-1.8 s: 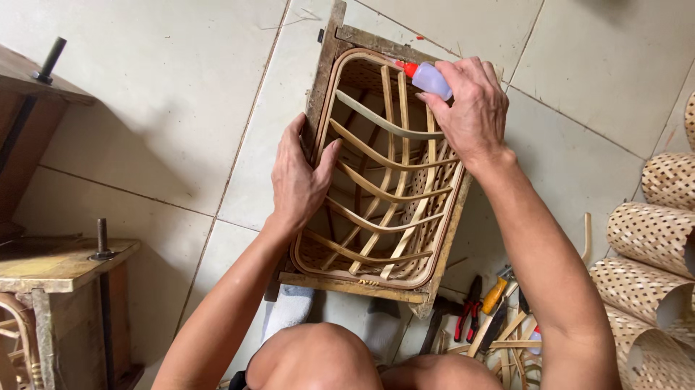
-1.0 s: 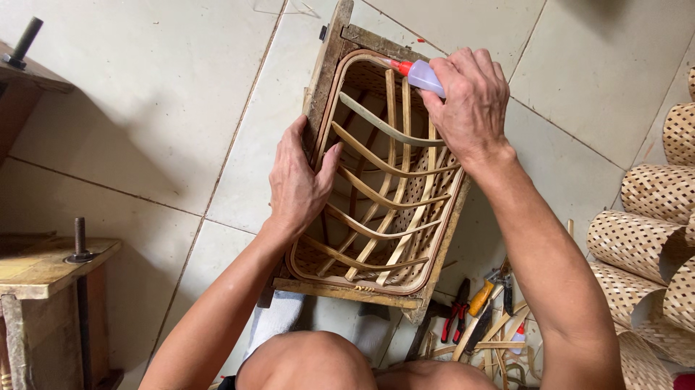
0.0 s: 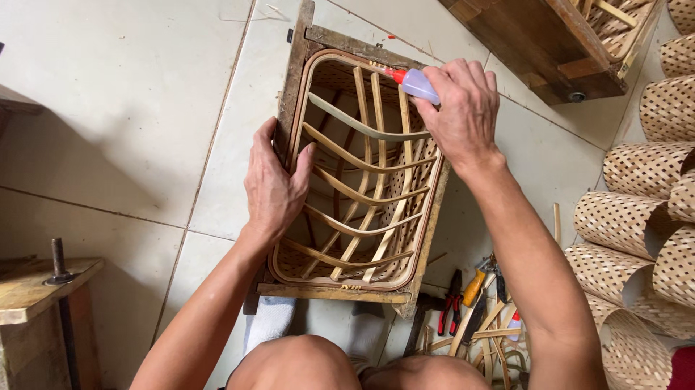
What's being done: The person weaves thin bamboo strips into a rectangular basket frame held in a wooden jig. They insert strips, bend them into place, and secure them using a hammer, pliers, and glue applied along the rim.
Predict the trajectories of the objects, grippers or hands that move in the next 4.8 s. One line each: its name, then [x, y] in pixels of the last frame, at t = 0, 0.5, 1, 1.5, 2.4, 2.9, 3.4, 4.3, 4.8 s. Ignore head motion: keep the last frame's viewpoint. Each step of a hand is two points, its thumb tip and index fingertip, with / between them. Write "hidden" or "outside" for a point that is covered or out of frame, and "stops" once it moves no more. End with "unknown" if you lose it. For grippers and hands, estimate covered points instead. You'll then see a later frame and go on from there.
small glue bottle with red nozzle: [418, 85] [452, 99] [475, 108] [480, 113] [456, 161] [447, 185] [439, 220] [429, 277] [423, 283]
left hand: [310, 148]/[271, 119] [311, 150]/[271, 119] [312, 150]/[271, 117] [311, 152]/[269, 116] [304, 160]/[299, 168] [320, 161]/[316, 166] [326, 161]/[318, 171] [323, 161]/[318, 165] [281, 297]/[248, 280]
right hand: [415, 96]/[427, 73] [450, 111]/[461, 90] [470, 120]/[484, 99] [478, 124]/[493, 106] [465, 157]/[447, 165] [456, 184]/[442, 191] [445, 220]/[436, 228] [432, 277]/[423, 278] [427, 284]/[418, 288]

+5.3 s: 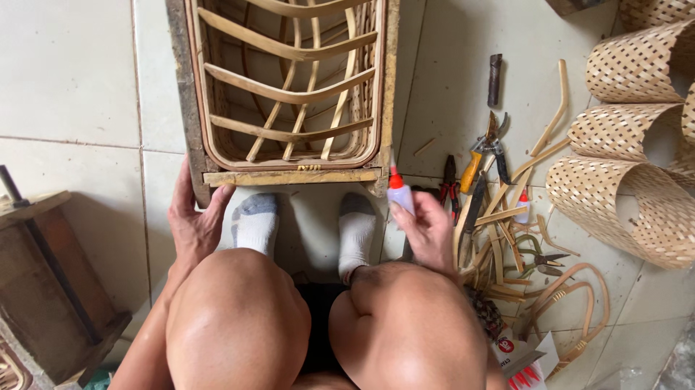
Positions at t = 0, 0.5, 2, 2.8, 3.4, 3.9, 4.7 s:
small glue bottle with red nozzle: [400, 197] [400, 182] [350, 187] [295, 191] [286, 192] [223, 127] [214, 64]
left hand: [230, 186]/[192, 151] [232, 190]/[195, 156] [242, 191]/[205, 155] [240, 190]/[210, 158] [246, 191]/[215, 158] [238, 187]/[216, 161] [238, 187]/[214, 161]
right hand: [392, 207]/[396, 198] [402, 195]/[405, 167] [357, 198]/[352, 173] [305, 201]/[296, 178] [291, 200]/[285, 177] [233, 110]/[208, 105] [209, 45]/[197, 42]

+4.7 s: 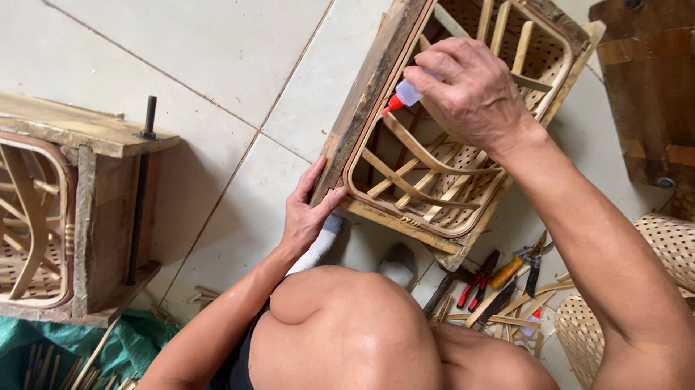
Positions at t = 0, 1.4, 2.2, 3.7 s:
small glue bottle with red nozzle: [409, 92] outside hidden [560, 13]
left hand: [343, 191]/[324, 157] [353, 186]/[336, 152] stops
right hand: [417, 76]/[409, 70] outside unknown

